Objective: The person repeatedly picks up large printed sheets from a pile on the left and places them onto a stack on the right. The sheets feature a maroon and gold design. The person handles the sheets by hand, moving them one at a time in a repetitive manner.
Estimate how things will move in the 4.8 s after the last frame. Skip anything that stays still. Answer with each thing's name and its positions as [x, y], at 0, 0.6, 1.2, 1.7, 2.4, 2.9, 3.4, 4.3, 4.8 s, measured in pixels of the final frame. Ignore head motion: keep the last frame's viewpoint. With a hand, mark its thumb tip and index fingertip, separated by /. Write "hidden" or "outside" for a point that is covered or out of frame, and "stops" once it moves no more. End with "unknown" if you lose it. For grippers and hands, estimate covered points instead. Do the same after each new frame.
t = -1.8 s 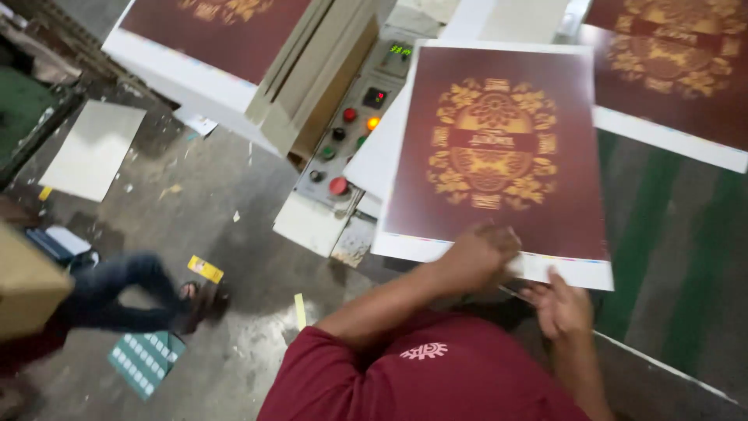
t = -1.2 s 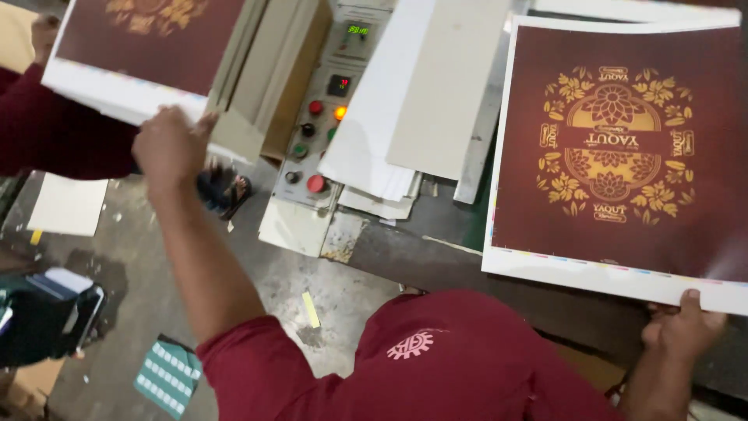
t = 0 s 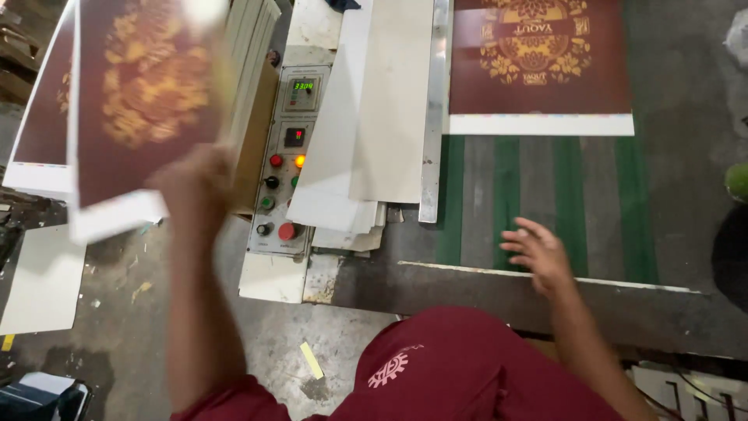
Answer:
maroon and gold printed sheet: [150, 82] [423, 126] [567, 136] [541, 77] [548, 16] [548, 16] hidden hidden hidden
maroon and gold printed sheet: [49, 82] [49, 82] [49, 82] [117, 50] [292, 123] [464, 141] [560, 132] [544, 15] [544, 15]
maroon and gold printed sheet: hidden hidden hidden hidden [105, 53] [105, 53] [105, 53] [124, 19] [287, 96]
left hand: [219, 160]/[220, 173] [420, 213]/[413, 195] [190, 161]/[145, 163] [164, 174]/[149, 177] [442, 197]/[434, 198] [304, 159]/[305, 147] [181, 156]/[145, 153] [149, 153]/[151, 167] [420, 192]/[416, 196]
right hand: [523, 231]/[521, 220] [507, 239]/[504, 236] [617, 246]/[624, 240] [589, 164]/[587, 161] [444, 248]/[439, 226] [548, 244]/[547, 238] [618, 257]/[623, 251] [572, 170]/[576, 165] [453, 241]/[447, 222]

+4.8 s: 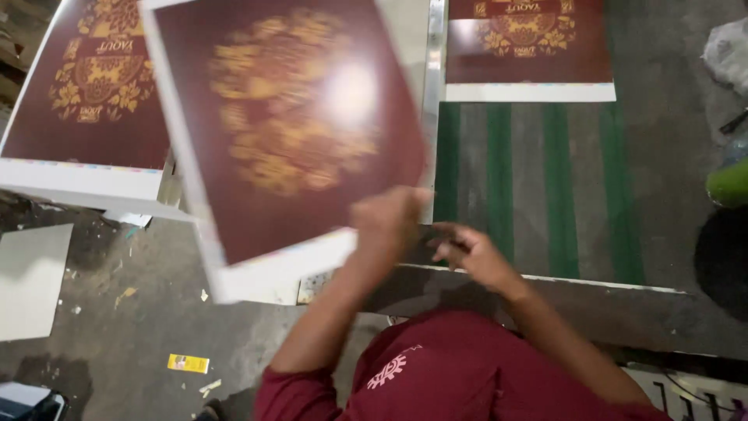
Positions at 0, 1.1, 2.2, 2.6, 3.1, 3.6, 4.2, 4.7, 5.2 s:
maroon and gold printed sheet: [292, 117] [537, 150] outside outside outside hidden hidden hidden hidden
maroon and gold printed sheet: [103, 56] [103, 56] [118, 41] [157, 27] [468, 46] [562, 72] outside stops
maroon and gold printed sheet: hidden hidden hidden outside outside outside outside [288, 108] [505, 118]
left hand: [416, 203]/[412, 207] [187, 161]/[131, 152] [132, 189]/[137, 206] [245, 146]/[247, 151] [374, 162]/[364, 143] [166, 178]/[138, 170] [98, 172]/[107, 194] [447, 193]/[438, 183] [221, 139]/[203, 141]
right hand: [447, 248]/[440, 229] [603, 259]/[608, 254] [576, 70]/[570, 71] [495, 138]/[493, 130] [519, 189]/[525, 177] [599, 189]/[604, 180] [586, 128]/[589, 127] [424, 242]/[416, 217] [573, 222]/[581, 212]

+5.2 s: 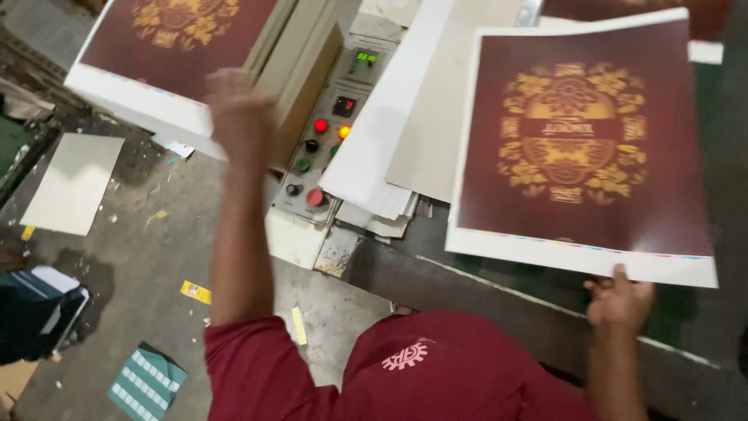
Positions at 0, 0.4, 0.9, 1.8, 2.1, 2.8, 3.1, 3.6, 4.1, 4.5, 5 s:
maroon and gold printed sheet: [575, 134] [621, 145] [629, 70] [506, 64] hidden hidden hidden hidden hidden hidden hidden
maroon and gold printed sheet: [175, 26] [175, 26] outside [303, 101] [452, 99] [628, 113] [631, 64] hidden hidden hidden hidden
maroon and gold printed sheet: hidden hidden hidden hidden [191, 91] [191, 91] outside [739, 109] outside [715, 173] [635, 92]
maroon and gold printed sheet: hidden hidden hidden hidden hidden hidden hidden hidden hidden [330, 14] [215, 3]
left hand: [277, 98]/[260, 96] [211, 126]/[195, 128] [177, 134]/[174, 142] [450, 168]/[446, 169] [470, 188]/[468, 178] [230, 123]/[212, 111] [201, 107]/[196, 113] [746, 261]/[741, 259] unknown
right hand: [619, 263]/[632, 254] [649, 270]/[665, 262] [646, 173]/[648, 168] [464, 228]/[460, 198] [522, 234]/[526, 222] [661, 231]/[668, 222] [672, 166]/[669, 161] [682, 355]/[700, 344] [725, 417]/[747, 405] [703, 330]/[725, 325] [667, 209]/[673, 201]

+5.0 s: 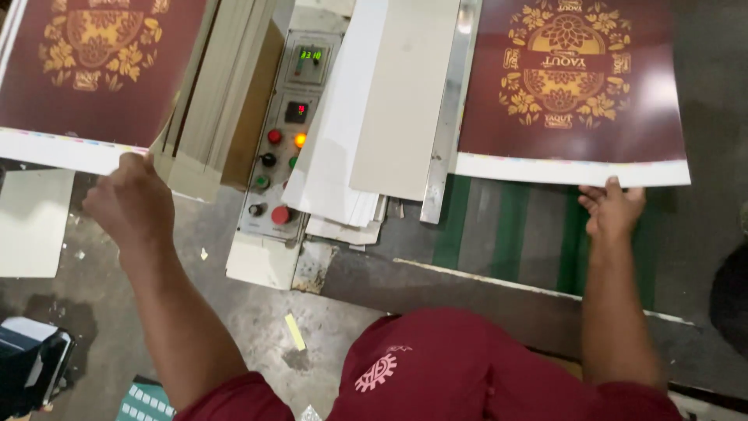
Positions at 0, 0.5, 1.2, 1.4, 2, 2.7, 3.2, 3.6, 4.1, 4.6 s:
maroon and gold printed sheet: [567, 64] outside outside outside hidden hidden hidden hidden hidden hidden
maroon and gold printed sheet: [99, 29] [155, 61] [469, 119] [507, 128] [561, 96] [556, 21] hidden hidden hidden hidden
maroon and gold printed sheet: hidden [39, 111] [39, 111] [39, 111] [84, 19] [189, 185] [374, 160] [481, 158] [535, 116] [517, 29]
maroon and gold printed sheet: hidden hidden hidden hidden hidden [22, 102] [27, 90] [31, 80] [35, 67] [110, 110]
left hand: [147, 162]/[143, 179] [262, 175]/[263, 181] [235, 120]/[209, 112] [172, 141]/[108, 136] [98, 128]/[110, 144] [407, 212]/[399, 216] [337, 129]/[338, 127] unknown
right hand: [615, 175]/[620, 166] [516, 197]/[516, 187] [559, 225]/[572, 212] [594, 237]/[609, 220] [613, 206]/[626, 196] [497, 215]/[494, 199] [534, 225]/[536, 222] [610, 209]/[614, 197] [613, 220]/[625, 212] [584, 158]/[591, 156]

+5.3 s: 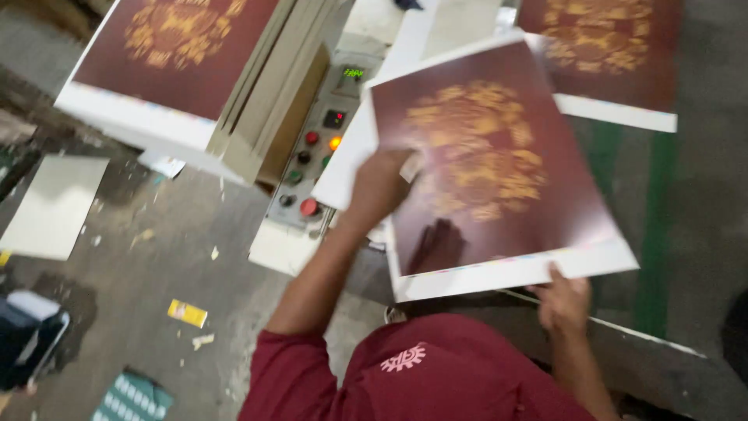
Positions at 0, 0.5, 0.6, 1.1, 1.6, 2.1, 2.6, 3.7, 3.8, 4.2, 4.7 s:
maroon and gold printed sheet: [479, 158] [581, 184] [587, 184] [613, 117] [642, 58] [642, 58] [642, 58] hidden hidden hidden hidden
maroon and gold printed sheet: [178, 29] [178, 29] [178, 29] [283, 25] [403, 112] [480, 155] [584, 169] [622, 77] [622, 77] [622, 77] hidden
maroon and gold printed sheet: hidden hidden hidden [206, 24] [206, 24] [206, 24] [206, 24] [408, 128] [412, 139] [509, 163] [607, 189]
left hand: [414, 172]/[414, 155] [216, 136]/[180, 135] [207, 135]/[177, 143] [256, 125]/[251, 147] [450, 213]/[438, 224] [387, 159]/[391, 158] [221, 130]/[187, 137] [502, 230]/[482, 231] [537, 247]/[513, 244] [340, 134]/[351, 128] [228, 129]/[208, 131]
right hand: [552, 263]/[555, 257] [641, 308]/[655, 296] [641, 309]/[654, 297] [625, 220]/[626, 214] [508, 252]/[508, 233] [546, 266]/[548, 257] [644, 304]/[657, 289] [488, 271]/[487, 248] [467, 287]/[464, 275] [569, 282]/[568, 278] [642, 316]/[652, 307]

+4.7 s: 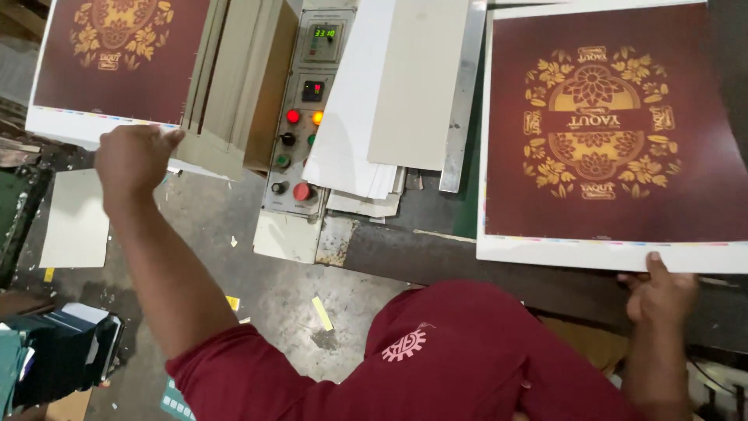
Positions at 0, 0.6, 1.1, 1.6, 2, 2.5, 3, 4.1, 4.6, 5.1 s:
maroon and gold printed sheet: [602, 126] [591, 63] outside outside hidden hidden hidden hidden hidden hidden
maroon and gold printed sheet: [117, 26] [124, 27] [345, 125] [488, 127] [601, 135] [590, 95] [594, 26] [594, 26] hidden hidden
maroon and gold printed sheet: hidden [106, 40] [106, 40] [106, 40] [106, 40] [133, 37] [315, 119] [592, 134] [586, 112] [591, 56]
maroon and gold printed sheet: hidden hidden hidden hidden hidden [74, 69] [74, 69] [74, 69] [125, 70] [251, 127]
left hand: [180, 134]/[161, 140] [157, 115]/[168, 132] [505, 187]/[488, 195] [269, 106]/[260, 94] [188, 140]/[160, 151] [166, 113]/[172, 129] [474, 191]/[454, 199] [185, 140]/[157, 158] [169, 116]/[178, 136] [403, 178]/[392, 179]
right hand: [652, 253]/[662, 242] [609, 193]/[607, 187] [467, 240]/[464, 220] [574, 225]/[580, 215] [660, 261]/[673, 250] [619, 208]/[623, 201] [522, 221]/[521, 207] [659, 261]/[669, 251] [621, 230]/[627, 225] [557, 229]/[557, 214]

